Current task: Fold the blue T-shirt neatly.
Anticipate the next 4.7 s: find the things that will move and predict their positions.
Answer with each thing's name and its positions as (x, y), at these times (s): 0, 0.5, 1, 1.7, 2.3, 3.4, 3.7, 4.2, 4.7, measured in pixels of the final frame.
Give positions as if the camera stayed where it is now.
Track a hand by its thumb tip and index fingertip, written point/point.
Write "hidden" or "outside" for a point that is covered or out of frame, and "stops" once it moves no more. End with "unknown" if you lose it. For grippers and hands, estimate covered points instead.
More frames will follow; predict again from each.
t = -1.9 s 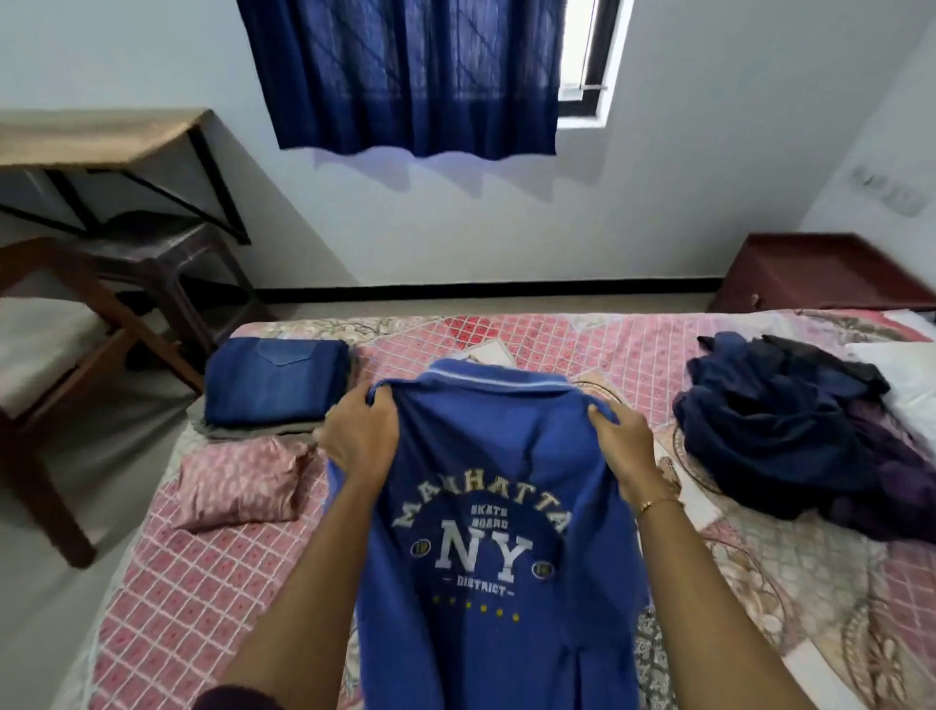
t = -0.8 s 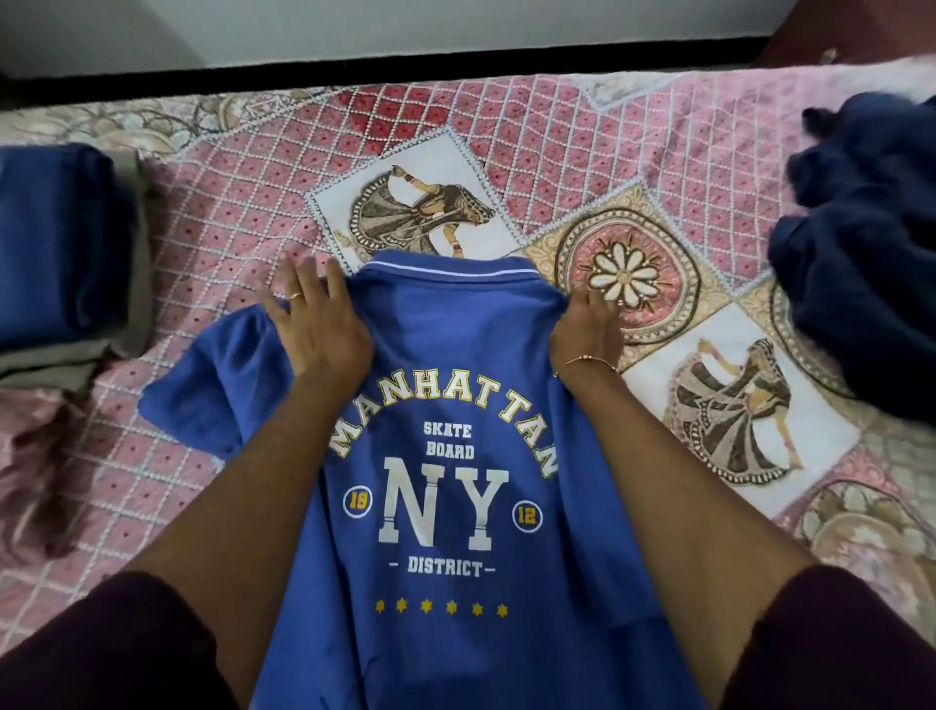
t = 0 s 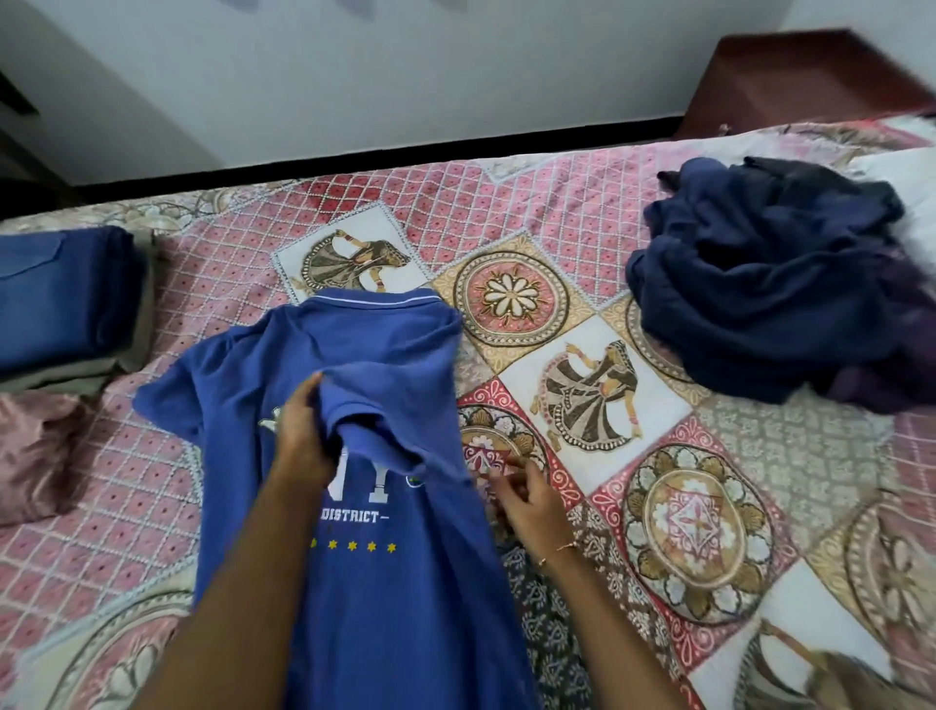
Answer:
blue collared T-shirt: (358, 520) (356, 548) (368, 521) (394, 537) (398, 562) (321, 634) (313, 652) (316, 666) (328, 660)
left hand: (326, 374)/(354, 371) (373, 461)/(357, 440) (493, 508)/(501, 452) (412, 466)/(410, 445) (152, 687)/(159, 688) outside outside outside outside
right hand: (478, 469)/(489, 467) (490, 528)/(490, 507) (559, 517)/(571, 494) (525, 453)/(526, 471) (240, 687)/(236, 624) outside outside outside outside

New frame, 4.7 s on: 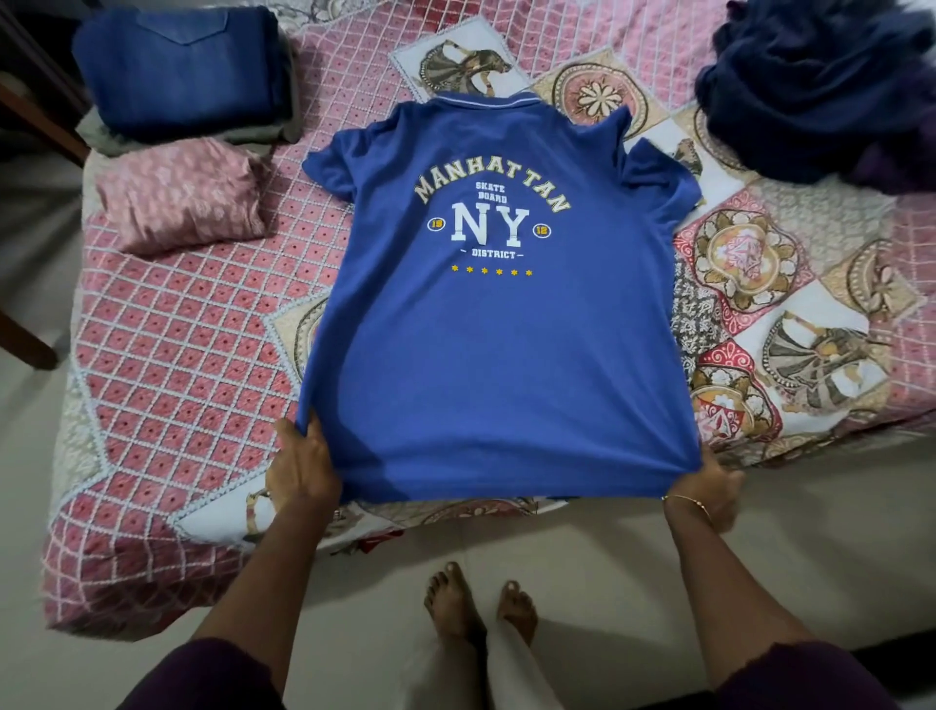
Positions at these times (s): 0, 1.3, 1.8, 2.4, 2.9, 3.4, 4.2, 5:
blue collared T-shirt: (497, 307) (498, 259) (490, 234) (497, 180) (479, 197) (496, 203) (516, 180) (497, 192)
left hand: (323, 460)/(307, 411) (367, 175)/(344, 196) (396, 123)/(385, 107) (411, 38)/(407, 42) (577, 137)/(562, 144) (616, 210)/(602, 180) (613, 106)/(613, 131) (532, 108)/(504, 109)
right hand: (706, 448)/(718, 474) (539, 206)/(532, 179) (571, 138)/(566, 134) (601, 65)/(593, 56) (638, 155)/(635, 138) (695, 150)/(700, 158) (656, 114)/(658, 113) (579, 203)/(585, 185)

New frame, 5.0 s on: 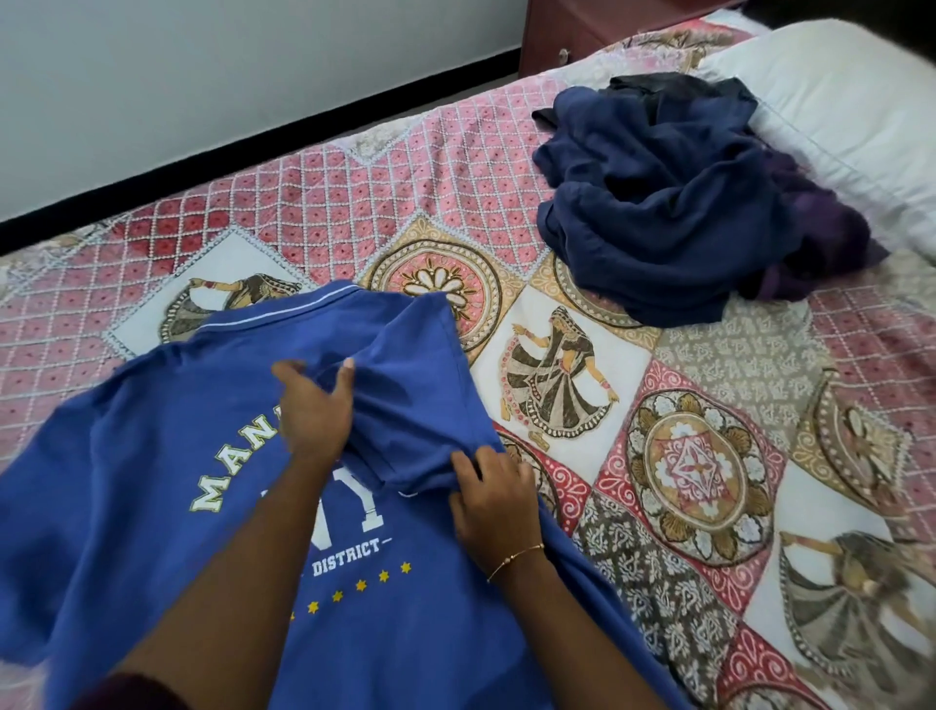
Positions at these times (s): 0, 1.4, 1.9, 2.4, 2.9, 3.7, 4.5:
blue collared T-shirt: (329, 534) (346, 610) (343, 656) (325, 676) (294, 643) (311, 593) (316, 553)
left hand: (340, 366)/(301, 373) (427, 498)/(432, 484) (470, 561)/(450, 472) (420, 567)/(431, 518) (378, 485)/(349, 510) (298, 418)/(259, 419) (177, 446)/(128, 423)
right hand: (459, 483)/(457, 452) outside/(585, 708) outside outside (478, 671)/(477, 655) (374, 491)/(379, 449) (279, 462)/(309, 448)

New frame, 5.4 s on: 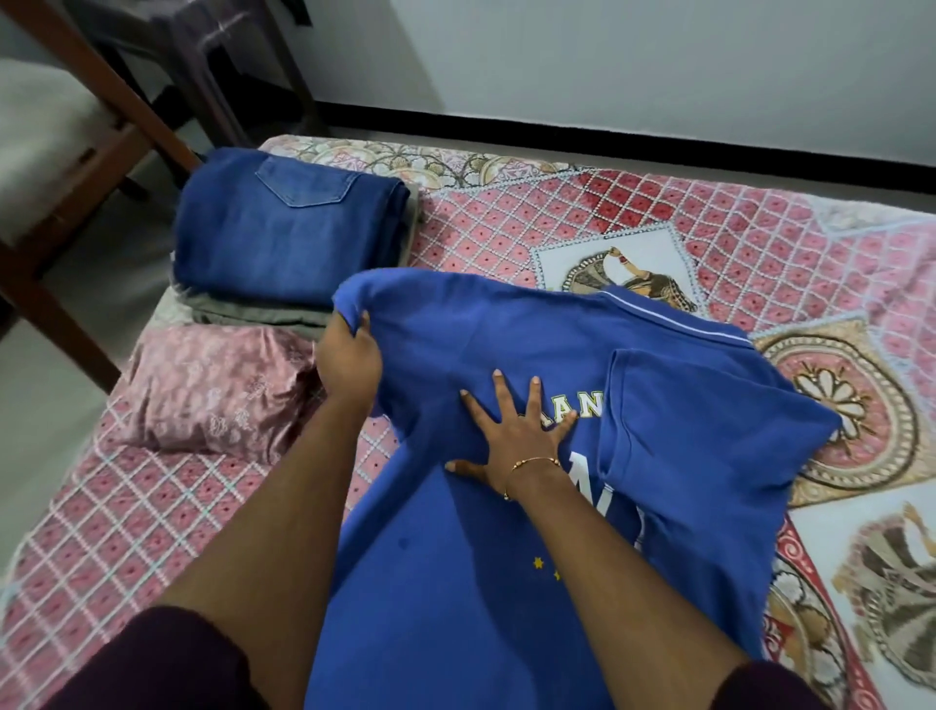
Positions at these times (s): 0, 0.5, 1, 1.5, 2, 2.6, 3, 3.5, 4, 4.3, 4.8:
blue collared T-shirt: (563, 512) (584, 510) (594, 534) (615, 531) (604, 536) (606, 535) (582, 572) (563, 662) outside outside outside
left hand: (360, 313)/(355, 314) (568, 440)/(569, 402) (607, 422)/(592, 404) (633, 393)/(583, 348) (665, 406)/(621, 346) (663, 407)/(608, 336) (568, 539)/(542, 476) outside outside outside outside
right hand: (445, 457)/(464, 387) (660, 333)/(587, 333) (639, 429)/(640, 407) (652, 389)/(667, 356) (726, 417)/(745, 388) (707, 435)/(712, 429) (576, 531)/(613, 493) (422, 619)/(430, 630) outside outside outside

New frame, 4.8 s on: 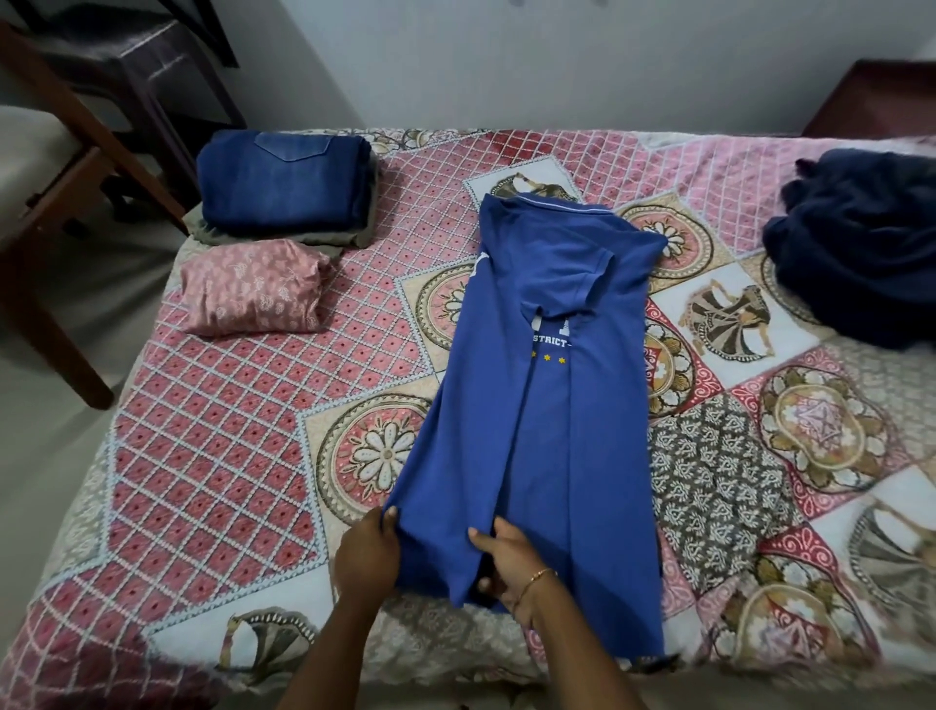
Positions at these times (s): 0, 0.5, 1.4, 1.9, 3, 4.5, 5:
blue collared T-shirt: (544, 403) (541, 403) (541, 407) (539, 401) (539, 401) (550, 333) (548, 333)
left hand: (390, 504)/(386, 526) (388, 500)/(380, 510) (453, 533)/(429, 536) (479, 545)/(473, 533) (533, 512)/(519, 525) (463, 347)/(457, 367) (463, 331)/(430, 341)
right hand: (463, 532)/(456, 522) (453, 538)/(446, 538) (512, 598)/(524, 567) (562, 557)/(575, 527) (551, 610)/(549, 604) (624, 398)/(625, 398) (635, 402)/(649, 422)

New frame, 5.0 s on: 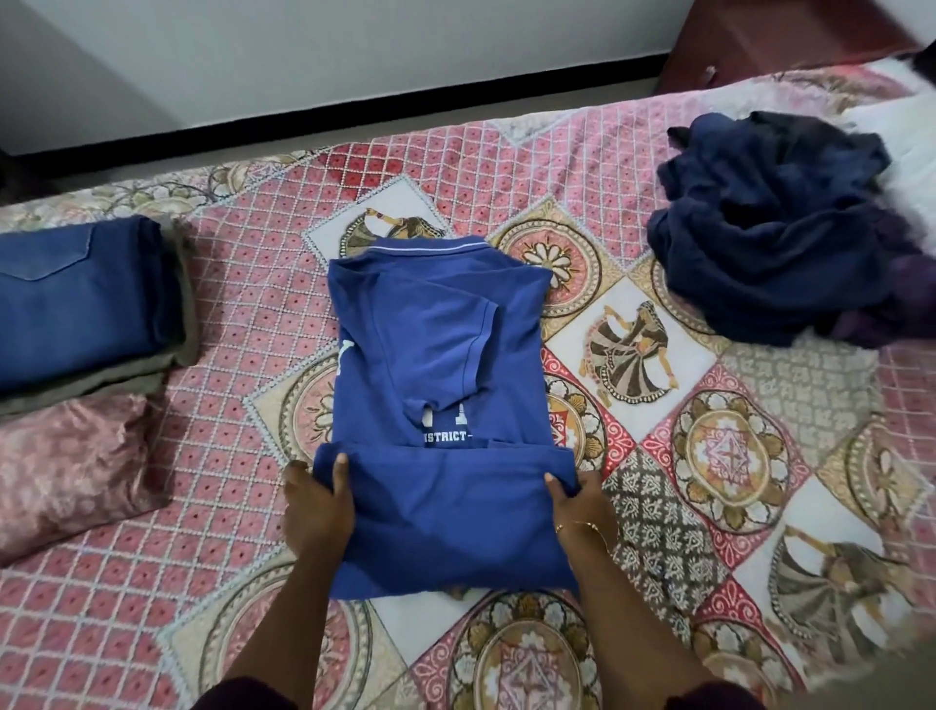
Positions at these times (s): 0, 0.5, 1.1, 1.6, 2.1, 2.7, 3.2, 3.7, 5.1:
blue collared T-shirt: (443, 425) (441, 426) (442, 346) (442, 348) (440, 348) (442, 355) (439, 365) (450, 327) (464, 406)
left hand: (342, 460)/(307, 474) (339, 519)/(314, 512) (335, 339)/(344, 339) (373, 387)/(334, 406) (336, 403)/(333, 409) (341, 422)/(336, 439) (313, 378)/(307, 382) (350, 285)/(348, 290) (375, 488)/(395, 453)
right hand: (551, 479)/(569, 493) (552, 528)/(571, 517) (542, 323)/(530, 336) (520, 374)/(553, 367) (539, 404)/(544, 413) (555, 426)/(561, 422) (594, 375)/(593, 363) (535, 275)/(535, 276) (564, 413)/(561, 398)

